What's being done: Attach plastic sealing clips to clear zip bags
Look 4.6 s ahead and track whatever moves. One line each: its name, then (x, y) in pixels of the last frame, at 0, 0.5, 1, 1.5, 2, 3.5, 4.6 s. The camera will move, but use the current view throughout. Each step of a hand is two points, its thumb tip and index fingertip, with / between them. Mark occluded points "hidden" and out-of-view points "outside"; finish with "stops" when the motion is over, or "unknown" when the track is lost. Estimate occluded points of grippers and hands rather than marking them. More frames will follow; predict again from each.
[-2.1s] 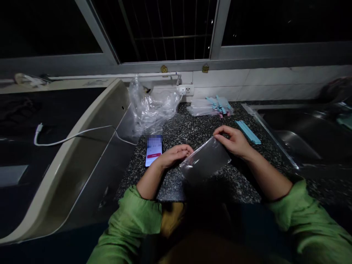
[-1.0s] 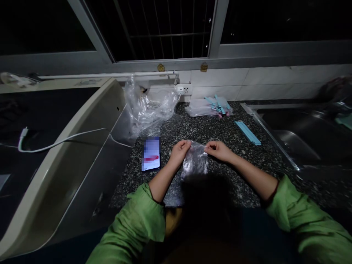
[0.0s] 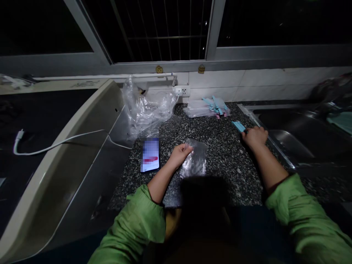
light blue sealing clip: (240, 130) (239, 131) (234, 131) (220, 133) (209, 137) (197, 148) (199, 146)
left hand: (195, 148)/(191, 152) (196, 147)/(192, 152) (196, 147)/(193, 152) (196, 147)/(193, 151) (195, 147)/(193, 149) (195, 145)/(191, 149) (187, 137)/(189, 147)
right hand: (242, 132)/(246, 132) (239, 134)/(243, 133) (236, 134)/(239, 134) (224, 135)/(226, 136) (214, 140)/(216, 141) (202, 153)/(203, 148) (207, 149)/(203, 147)

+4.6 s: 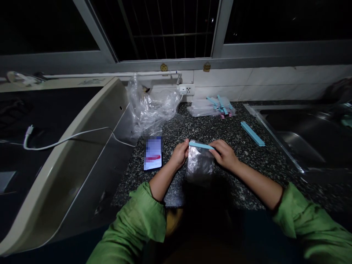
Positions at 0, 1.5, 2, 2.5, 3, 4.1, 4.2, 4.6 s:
small clear zip bag: (200, 162) (199, 162) (198, 160) (196, 159) (194, 158) stops
light blue sealing clip: (202, 146) (202, 145) (204, 142) (209, 143) (214, 142) (219, 140) stops
left hand: (190, 137)/(192, 147) (190, 135)/(191, 145) (188, 135)/(190, 145) (186, 134)/(187, 144) (184, 133)/(185, 143) (179, 133)/(182, 143) unknown
right hand: (210, 149)/(206, 147) (212, 148)/(208, 145) (215, 145)/(212, 143) (219, 143)/(218, 140) (222, 142)/(223, 141) (228, 139)/(226, 140) stops

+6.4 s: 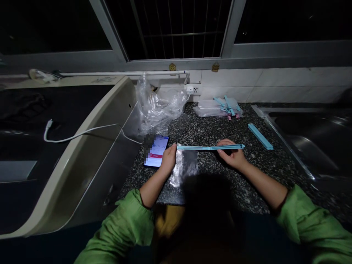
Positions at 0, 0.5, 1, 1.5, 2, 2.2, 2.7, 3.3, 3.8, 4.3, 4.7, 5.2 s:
small clear zip bag: (185, 166) (195, 158) (193, 158) (197, 156) (195, 156) (194, 155) (196, 156) (196, 157) (195, 155) (197, 156) (199, 158) (198, 161)
light blue sealing clip: (211, 148) (221, 144) (220, 146) (224, 142) (214, 148) (215, 148) (215, 149) (215, 149) (211, 146) (212, 147) (211, 147) (208, 146)
left hand: (177, 141)/(177, 154) (188, 134)/(187, 145) (188, 135)/(188, 145) (197, 145)/(195, 143) (196, 143)/(193, 142) (195, 143)/(190, 132) (196, 142)/(183, 130) (197, 143)/(194, 147) (194, 140)/(191, 146) (196, 142)/(193, 147) (199, 144)/(196, 150) (201, 146)/(197, 152)
right hand: (218, 149)/(217, 147) (217, 147)/(218, 141) (217, 146)/(217, 146) (220, 142)/(221, 142) (212, 147)/(213, 149) (213, 148)/(214, 149) (213, 148)/(214, 149) (213, 149)/(214, 150) (218, 149)/(220, 145) (221, 147)/(223, 147) (219, 149)/(220, 147) (214, 152)/(214, 150)

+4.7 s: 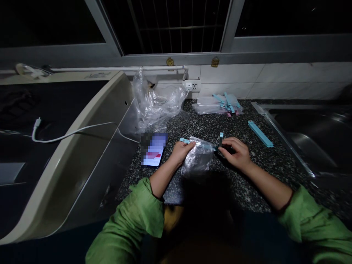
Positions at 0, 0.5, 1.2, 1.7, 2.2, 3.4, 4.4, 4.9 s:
small clear zip bag: (198, 157) (197, 160) (197, 162) (197, 163) (197, 163) (198, 161) (206, 163) (205, 160)
light blue sealing clip: (211, 146) (208, 145) (204, 145) (202, 145) (199, 145) (200, 147) (205, 149) (207, 146)
left hand: (198, 143)/(195, 148) (200, 145)/(196, 151) (201, 145)/(198, 151) (203, 148)/(199, 151) (204, 150)/(200, 150) (200, 143)/(195, 148) (198, 146)/(196, 147) (201, 147)/(198, 149)
right hand: (219, 147)/(220, 146) (214, 151)/(214, 149) (211, 151)/(210, 151) (210, 152)/(207, 148) (208, 153)/(203, 146) (208, 152)/(206, 143) (208, 153)/(209, 153) (210, 150)/(211, 151)

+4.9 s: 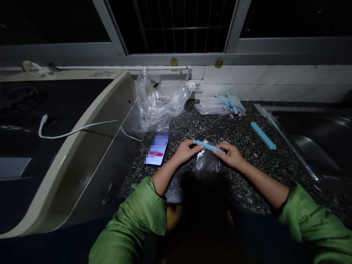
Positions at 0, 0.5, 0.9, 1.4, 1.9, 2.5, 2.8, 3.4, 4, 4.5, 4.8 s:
small clear zip bag: (207, 161) (210, 152) (211, 153) (207, 153) (206, 152) (204, 151) (204, 148) (207, 132) (214, 102) stops
light blue sealing clip: (210, 147) (217, 139) (217, 140) (208, 141) (206, 139) (207, 135) (208, 135) (213, 119) (229, 98) (227, 97) (225, 100)
left hand: (204, 147)/(201, 149) (207, 152)/(196, 159) (206, 152)/(200, 151) (200, 142)/(198, 143) (197, 140)/(196, 140) (199, 143)/(196, 145) (191, 139)/(187, 133) (199, 134)/(195, 123) (210, 116)/(208, 108) (210, 113)/(209, 105) (209, 113)/(209, 106)
right hand: (213, 151)/(213, 151) (220, 143)/(220, 145) (219, 144)/(219, 145) (215, 149)/(215, 145) (218, 144)/(219, 139) (220, 141)/(220, 139) (221, 141)/(220, 139) (223, 129)/(223, 128) (228, 109)/(230, 111) (227, 105)/(229, 108) (226, 105)/(229, 109)

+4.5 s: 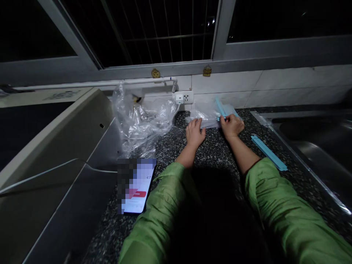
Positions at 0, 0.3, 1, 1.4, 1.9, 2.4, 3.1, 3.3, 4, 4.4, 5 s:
crinkled clear zip bag: hidden hidden (163, 117) (170, 127) (205, 161) (212, 178) (211, 186) (211, 185) (213, 188) (217, 190) (221, 199)
left hand: (204, 128)/(202, 119) (203, 128)/(201, 120) (178, 135)/(169, 130) (193, 148)/(184, 137) (232, 206)/(227, 182) (194, 163)/(193, 159) (203, 177)/(198, 170) (204, 178)/(199, 170) (201, 177)/(200, 173) (211, 191)/(204, 188) (208, 187)/(196, 195)
right hand: (222, 116)/(224, 120) (221, 117)/(224, 121) (201, 132)/(205, 135) (193, 138)/(194, 141) (211, 165)/(217, 167) (221, 183)/(222, 179) (213, 178)/(214, 165) (220, 170)/(219, 173) (223, 169)/(225, 169) (242, 158)/(234, 149) (231, 167)/(231, 166)

